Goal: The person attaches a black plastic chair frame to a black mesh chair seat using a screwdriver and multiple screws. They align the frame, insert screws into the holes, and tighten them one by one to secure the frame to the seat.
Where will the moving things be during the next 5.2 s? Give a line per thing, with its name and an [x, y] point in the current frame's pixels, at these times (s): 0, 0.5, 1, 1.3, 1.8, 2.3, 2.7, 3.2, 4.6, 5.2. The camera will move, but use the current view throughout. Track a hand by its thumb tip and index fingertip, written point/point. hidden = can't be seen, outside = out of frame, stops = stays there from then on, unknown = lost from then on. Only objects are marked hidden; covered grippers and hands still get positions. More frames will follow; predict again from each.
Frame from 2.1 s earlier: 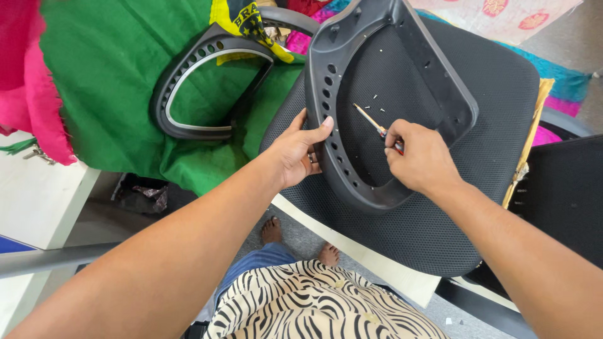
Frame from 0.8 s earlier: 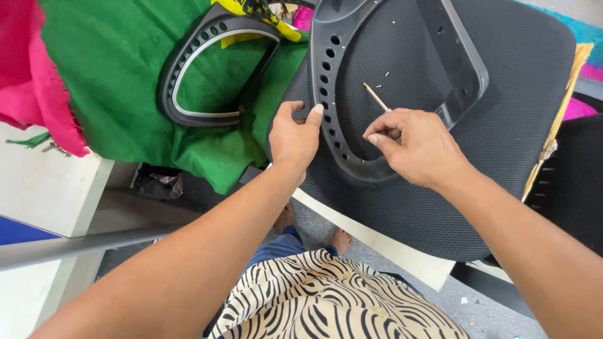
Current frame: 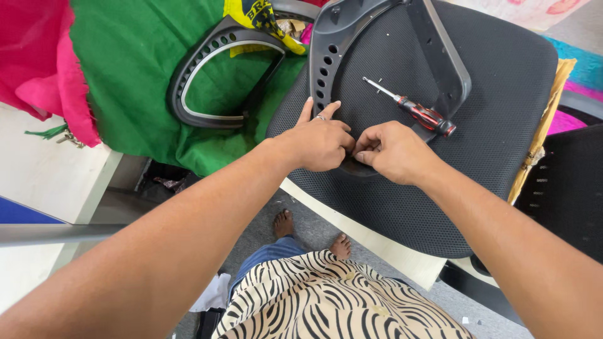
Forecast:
red and black screwdriver: [415, 109] [415, 109] [415, 109] [415, 109] [410, 112] [427, 98] [436, 111] [435, 108] [408, 111] [407, 110]
black plastic armrest frame: [323, 77] [322, 67] [326, 69] [325, 72] [320, 72] [314, 73] [317, 75] [315, 73] stops
left hand: [337, 152]/[349, 158] [335, 158]/[346, 165] [341, 166]/[351, 170] [355, 179]/[349, 178] [355, 180]/[346, 172] [340, 171]/[342, 173] [354, 177]/[353, 178] [342, 172]/[341, 167] [343, 164]/[351, 162] [342, 164]/[348, 161]
right hand: [359, 158]/[359, 156] [356, 164]/[359, 163] [364, 171]/[368, 169] [365, 175]/[364, 175] [407, 142]/[424, 124] [433, 125]/[443, 118] [459, 91]/[460, 96] [467, 79]/[457, 88] [431, 82]/[431, 88] [434, 82]/[433, 87]

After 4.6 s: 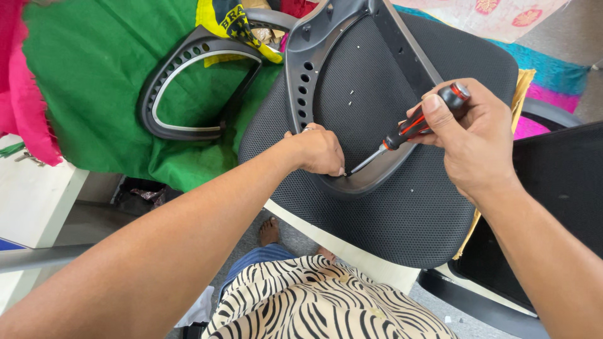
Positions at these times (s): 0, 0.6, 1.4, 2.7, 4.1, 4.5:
red and black screwdriver: [411, 127] [411, 126] [408, 128] [411, 129] [388, 131] [391, 133]
left hand: [337, 174]/[344, 172] [336, 175]/[341, 172] [336, 173]/[341, 172] [335, 173]/[342, 170] [334, 203]/[340, 168] [337, 204]/[338, 169]
right hand: [429, 97]/[428, 102] [432, 97]/[429, 100] [429, 98]/[426, 102] [432, 101]/[432, 102] [395, 100]/[416, 97] [395, 118]/[429, 118]

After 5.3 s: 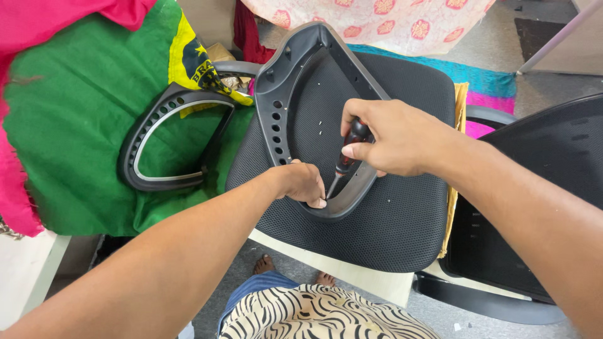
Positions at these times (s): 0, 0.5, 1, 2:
red and black screwdriver: [348, 156] [336, 161] [344, 158] [349, 164]
right hand: [345, 153]/[352, 136] [325, 157]/[338, 136] [339, 144]/[357, 128] [343, 159]/[373, 139]

